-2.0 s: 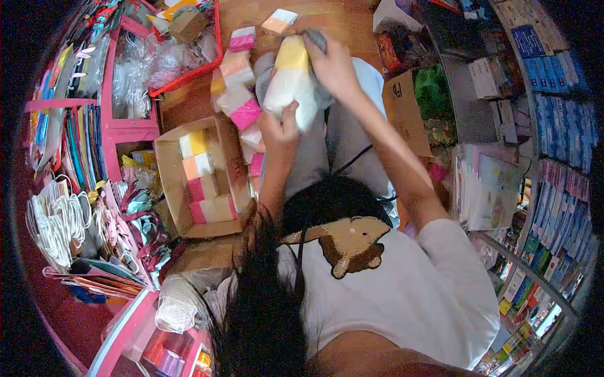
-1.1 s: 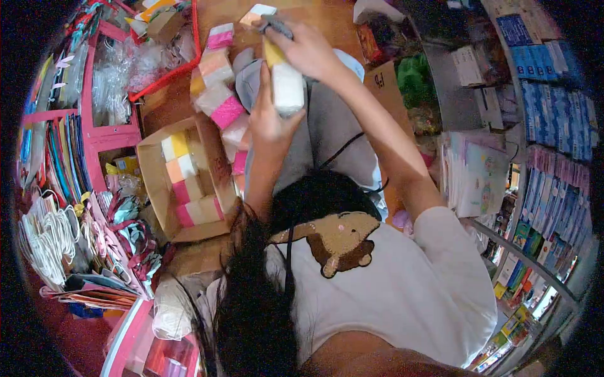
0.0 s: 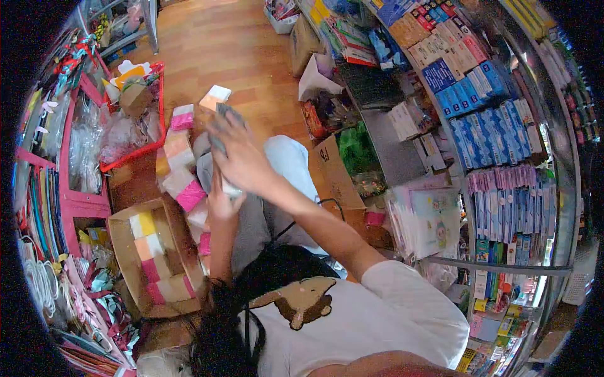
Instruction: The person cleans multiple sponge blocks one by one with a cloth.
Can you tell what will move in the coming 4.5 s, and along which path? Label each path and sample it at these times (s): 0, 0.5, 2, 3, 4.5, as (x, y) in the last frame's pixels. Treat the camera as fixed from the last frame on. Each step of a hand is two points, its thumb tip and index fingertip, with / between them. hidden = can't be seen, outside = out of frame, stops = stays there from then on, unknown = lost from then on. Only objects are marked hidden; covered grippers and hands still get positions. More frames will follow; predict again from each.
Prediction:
gray cloth: (226, 124) (246, 124) (223, 181) (238, 148) (194, 168)
yellow and white sponge block: (229, 184) (247, 166) (287, 130) (266, 192) (248, 167)
left hand: (242, 192)/(214, 157) (251, 189)/(230, 153) (222, 189)/(216, 171) (247, 153)/(248, 130) (209, 168)/(186, 147)
right hand: (215, 152)/(209, 127) (243, 130)/(238, 113) (323, 130)/(280, 114) (267, 162)/(243, 158) (260, 158)/(245, 145)

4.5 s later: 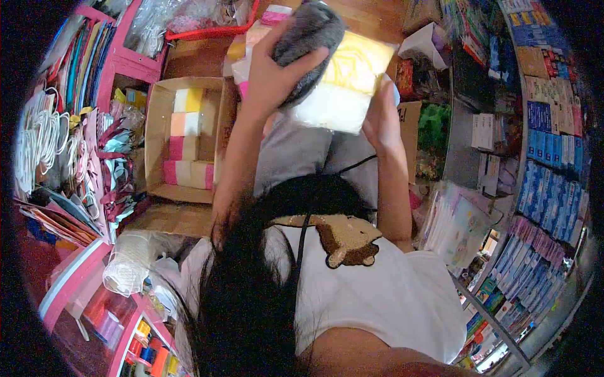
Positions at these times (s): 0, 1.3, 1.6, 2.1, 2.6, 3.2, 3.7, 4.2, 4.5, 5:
gray cloth: (307, 47) (278, 90) (206, 79) (193, 130) (189, 153) (180, 152) (171, 145) (238, 136) (290, 72) (311, 79)
yellow and white sponge block: (344, 83) (326, 48) (262, 109) (246, 137) stops
orange and white sponge block: (185, 124) (185, 124) (185, 124) (185, 124) (185, 124) (180, 122) (178, 112) (257, 78) (271, 66) (301, 60)
left hand: (327, 54)/(306, 24) (274, 84)/(264, 74) (200, 71)/(204, 70) (193, 136)/(183, 143) (194, 134)/(192, 135) (191, 133)/(191, 132) (174, 126)/(174, 121) (235, 126)/(232, 114) (315, 99)/(310, 66) (322, 104)/(332, 69)
right hand: (381, 77)/(363, 58) (315, 41)/(305, 43) (237, 93)/(245, 90) (230, 114)/(242, 76) (214, 109)/(217, 92) (214, 110)/(216, 97) (212, 101)/(218, 92) (284, 54)/(247, 69) (310, 65)/(280, 57) (337, 54)/(303, 47)

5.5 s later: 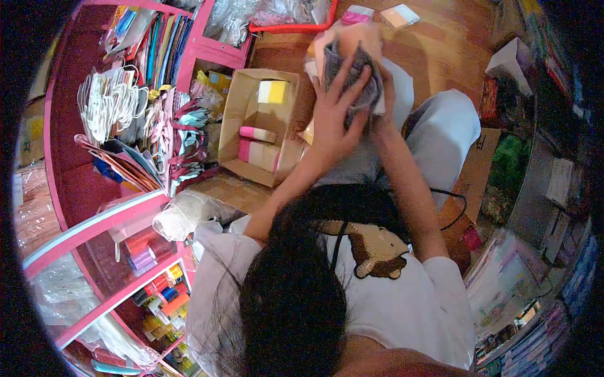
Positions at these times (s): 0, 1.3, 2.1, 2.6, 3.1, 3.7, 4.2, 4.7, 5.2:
gray cloth: (351, 80) (292, 71) (288, 75) (285, 85) (311, 50) (289, 67) (314, 42) (336, 35) (335, 42)
orange and white sponge block: (351, 61) (328, 89) (316, 98) (321, 84) (345, 65) (325, 66) (354, 59) (365, 61) (358, 59)
left hand: (363, 102)/(368, 69) (297, 74)/(300, 51) (293, 75)/(292, 56) (289, 87)/(287, 70) (313, 60)/(319, 34) (296, 59)/(290, 41) (323, 54)/(323, 43) (346, 30)/(336, 4) (352, 35)/(342, 20)
right hand: (386, 69)/(350, 54) (312, 117)/(340, 55) (314, 130)/(325, 67) (314, 115)/(337, 56) (328, 98)/(358, 38) (321, 101)/(327, 37) (338, 74)/(354, 36) (390, 56)/(354, 41) (358, 50)/(368, 32)

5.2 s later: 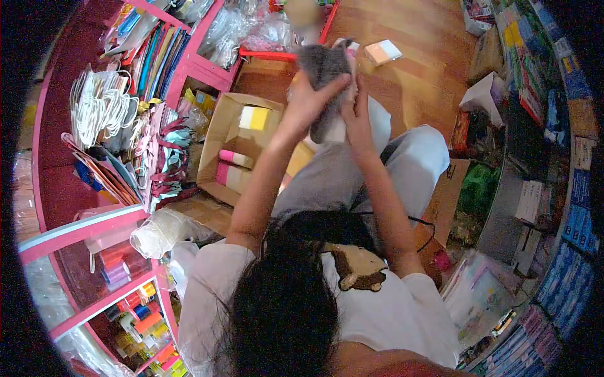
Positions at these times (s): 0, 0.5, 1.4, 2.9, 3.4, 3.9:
gray cloth: (327, 83) (295, 96) (298, 83) (286, 62) (280, 88) (277, 68)
orange and white sponge block: (343, 99) (338, 105) (325, 126) (341, 106) (332, 79) (331, 137)
left hand: (343, 78)/(335, 62) (305, 91)/(309, 90) (308, 73)/(310, 79) (277, 61)/(287, 62) (277, 84)/(300, 83) (229, 61)/(270, 47)
right hand: (346, 92)/(355, 74) (343, 90)/(355, 80) (315, 105)/(340, 86) (356, 98)/(354, 92) (337, 72)/(370, 69) (335, 121)/(355, 101)

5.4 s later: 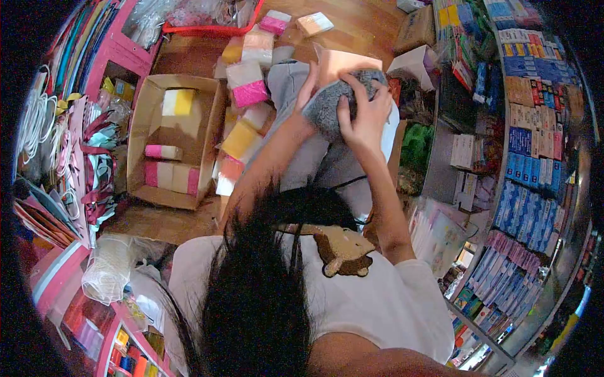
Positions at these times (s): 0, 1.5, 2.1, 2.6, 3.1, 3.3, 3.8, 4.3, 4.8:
gray cloth: (340, 104) (332, 69) (328, 71) (357, 107) (311, 103) (297, 86) (301, 84) (305, 80) (299, 81)
orange and white sponge block: (345, 74) (330, 108) (327, 109) (340, 90) (262, 54) (223, 69) (244, 124) stops
left hand: (303, 61)/(354, 66) (311, 68)/(334, 60) (304, 67)/(331, 54) (302, 75)/(333, 69) (229, 51)/(246, 42) (202, 65)/(198, 63) (257, 122)/(243, 104) (167, 139)/(152, 153) (194, 168)/(171, 178)
right hand: (339, 100)/(350, 77) (343, 53)/(343, 30) (324, 55)/(330, 32) (366, 91)/(366, 82) (313, 92)/(311, 80) (302, 83)/(297, 78) (307, 68)/(296, 68) (312, 71)/(300, 64) (306, 67)/(293, 58)

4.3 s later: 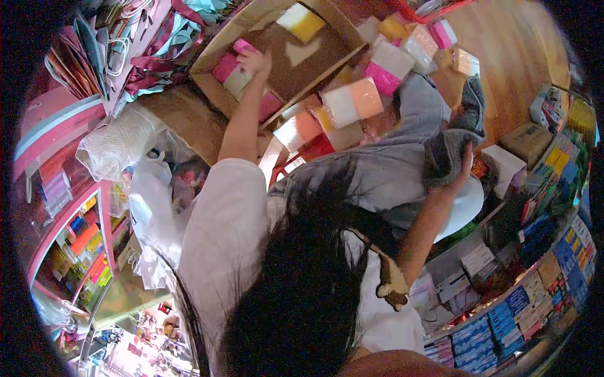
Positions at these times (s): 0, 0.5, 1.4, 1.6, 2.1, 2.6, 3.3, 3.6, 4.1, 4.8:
gray cloth: (455, 139) (454, 139) (455, 148) (480, 187) (516, 203) (535, 215) (516, 187) (513, 199) (501, 197) (500, 210)
pink and white sponge block: (266, 104) (270, 98) (255, 84) (383, 180) (466, 243) (503, 253) (506, 208) (523, 211) (525, 206) (514, 231)
left hand: (268, 49)/(242, 50) (271, 93)/(242, 85) (228, 64)/(242, 55) (306, 72)/(339, 58) (486, 178)/(485, 171) (525, 219)/(523, 219) (506, 172)/(504, 179) (504, 166)/(512, 179) (507, 167)/(517, 184) (498, 173)/(508, 189)
right hand: (469, 142)/(461, 120) (473, 141)/(465, 113) (478, 151)/(469, 132) (502, 204)/(495, 176) (529, 204)/(551, 184) (546, 223)/(557, 210) (520, 189)/(529, 182) (512, 198)/(534, 188) (491, 201)/(512, 191) (484, 218)/(511, 208)

